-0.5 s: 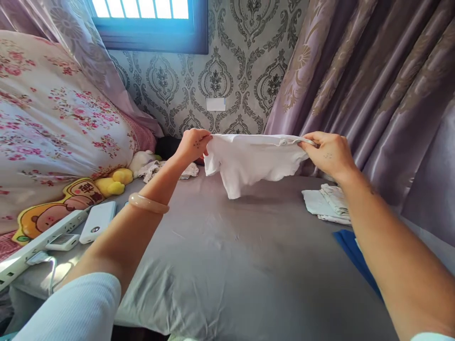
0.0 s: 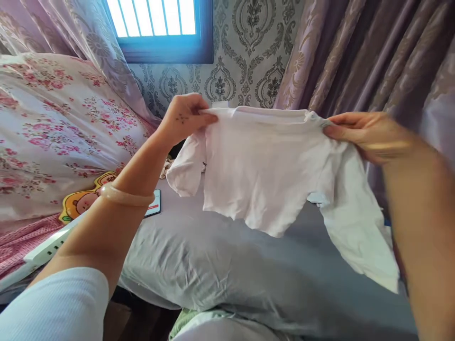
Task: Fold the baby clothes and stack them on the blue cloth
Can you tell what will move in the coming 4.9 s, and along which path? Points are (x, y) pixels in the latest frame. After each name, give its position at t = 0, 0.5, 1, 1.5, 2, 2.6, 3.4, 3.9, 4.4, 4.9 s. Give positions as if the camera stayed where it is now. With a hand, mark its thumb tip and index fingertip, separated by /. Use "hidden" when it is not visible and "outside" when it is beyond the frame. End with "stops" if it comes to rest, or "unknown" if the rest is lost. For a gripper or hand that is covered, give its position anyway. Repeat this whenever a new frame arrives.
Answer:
white long-sleeved baby shirt: (263, 169) (259, 149) (246, 205) (239, 215) (239, 209) (239, 202) (240, 202) (241, 200) (242, 198) (242, 196)
left hand: (215, 126)/(210, 123) (207, 126)/(209, 125) (211, 136)/(208, 141) (220, 174)/(218, 179) (224, 174)/(222, 176) (209, 183)/(202, 189) (200, 178)/(205, 176) (198, 192)/(195, 188) (219, 210)/(212, 216) (220, 205)/(213, 204)
right hand: (312, 128)/(312, 130) (309, 133)/(308, 133) (288, 147)/(287, 149) (265, 180)/(263, 182) (263, 183)/(264, 185) (276, 200)/(272, 198) (309, 189)/(303, 190) (317, 196)/(317, 197) (266, 222)/(274, 230) (270, 212)/(274, 216)

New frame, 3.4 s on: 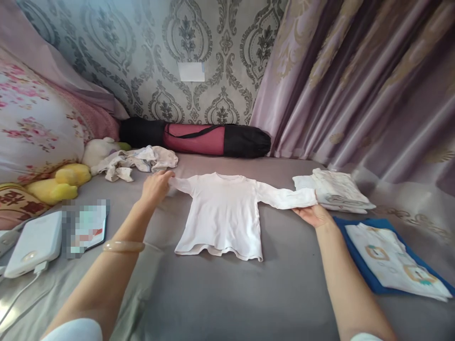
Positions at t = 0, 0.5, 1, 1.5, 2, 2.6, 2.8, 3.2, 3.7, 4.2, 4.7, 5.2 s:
white long-sleeved baby shirt: (222, 213) (223, 212) (224, 213) (223, 213) (224, 212) (224, 212) (224, 212) (223, 211) (221, 210) (224, 212) (226, 212) (235, 211)
left hand: (166, 183)/(174, 178) (164, 203)/(161, 196) (193, 232)/(183, 241) (193, 228)/(185, 221) (187, 238)/(185, 236) (233, 247)/(236, 232) (239, 237)/(240, 231) (256, 221)/(259, 216) (262, 197)/(259, 188) (259, 194)/(255, 187) (252, 190)/(246, 182) (250, 167)/(255, 172)
right hand: (305, 190)/(298, 191) (314, 201)/(313, 200) (254, 241)/(264, 251) (261, 232)/(265, 235) (267, 244)/(263, 246) (240, 219)/(245, 205) (260, 202)/(255, 200) (307, 202)/(311, 200) (311, 187)/(309, 187) (312, 182)/(316, 183) (319, 191)/(323, 190) (305, 171)/(305, 170)

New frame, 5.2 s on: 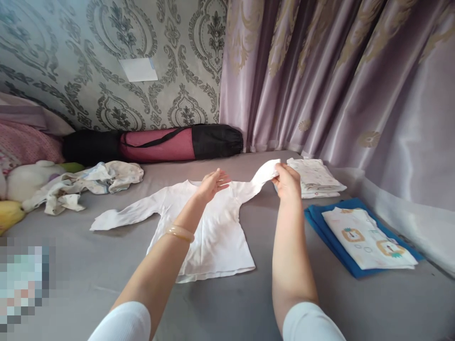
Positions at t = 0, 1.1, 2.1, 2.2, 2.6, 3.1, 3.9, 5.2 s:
left hand: (220, 170)/(226, 174) (190, 188)/(188, 189) (174, 186)/(177, 189) (174, 186)/(177, 189) (175, 189)/(177, 190) (176, 188)/(174, 185) (204, 197)/(194, 190) (197, 202)/(189, 193)
right hand: (274, 165)/(275, 163) (237, 182)/(232, 181) (218, 194)/(228, 185) (217, 195)/(228, 185) (218, 195)/(228, 186) (218, 194)/(226, 184) (212, 198)/(216, 187) (234, 192)/(234, 185)

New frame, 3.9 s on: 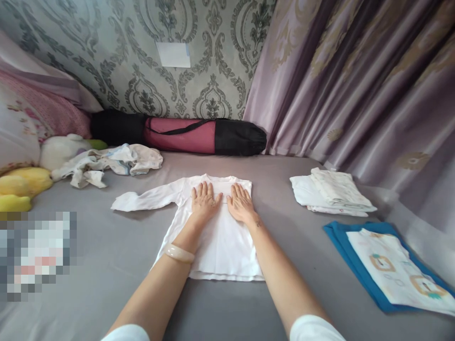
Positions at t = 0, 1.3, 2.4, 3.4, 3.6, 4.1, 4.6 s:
left hand: (221, 194)/(211, 185) (215, 198)/(206, 187) (250, 209)/(254, 210) (206, 247)/(207, 230) (161, 256)/(156, 256) (156, 263)/(150, 273) (160, 240)/(155, 240)
right hand: (230, 196)/(234, 186) (254, 194)/(253, 186) (262, 266)/(266, 276) (247, 240)/(242, 238) (205, 224)/(197, 217) (172, 215)/(178, 198) (172, 216)/(178, 198)

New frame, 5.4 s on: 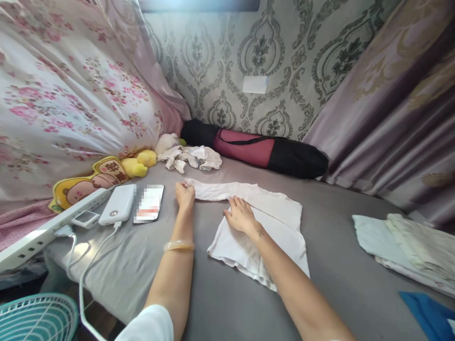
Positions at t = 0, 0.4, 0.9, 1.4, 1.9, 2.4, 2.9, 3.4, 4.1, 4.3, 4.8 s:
left hand: (192, 189)/(188, 186) (191, 178)/(189, 179) (183, 177)/(180, 177) (189, 176)/(187, 174) (236, 167)/(230, 166) (272, 196)/(275, 197) (240, 194)/(242, 185) (243, 197)/(244, 191) (242, 196)/(248, 186) (243, 198)/(247, 190) (240, 199)/(246, 191)
right hand: (226, 209)/(230, 199) (228, 189)/(233, 183) (226, 190)/(234, 183) (228, 187)/(233, 181) (273, 189)/(261, 190) (283, 192)/(271, 197) (282, 207)/(278, 200) (287, 210)/(286, 205) (249, 203)/(249, 190) (246, 203)/(248, 192) (263, 209)/(271, 200)

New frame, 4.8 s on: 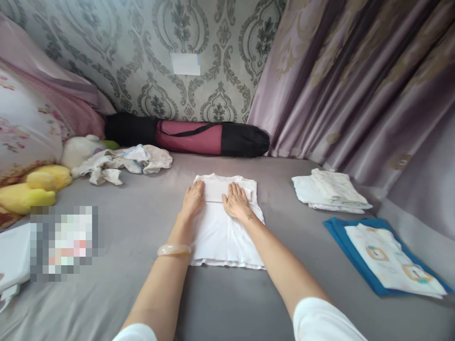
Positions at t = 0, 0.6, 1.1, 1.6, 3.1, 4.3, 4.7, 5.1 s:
left hand: (200, 193)/(204, 183) (226, 196)/(233, 188) (248, 212)/(252, 202) (249, 213)/(255, 209) (219, 195)/(217, 186) (206, 188)/(206, 180) (210, 189)/(206, 183) (187, 181)/(188, 176)
right hand: (224, 195)/(230, 185) (250, 184)/(246, 189) (248, 186)/(246, 187) (248, 188)/(247, 186) (219, 183)/(212, 177) (246, 187)/(246, 189) (249, 190)/(250, 190) (200, 183)/(202, 171)

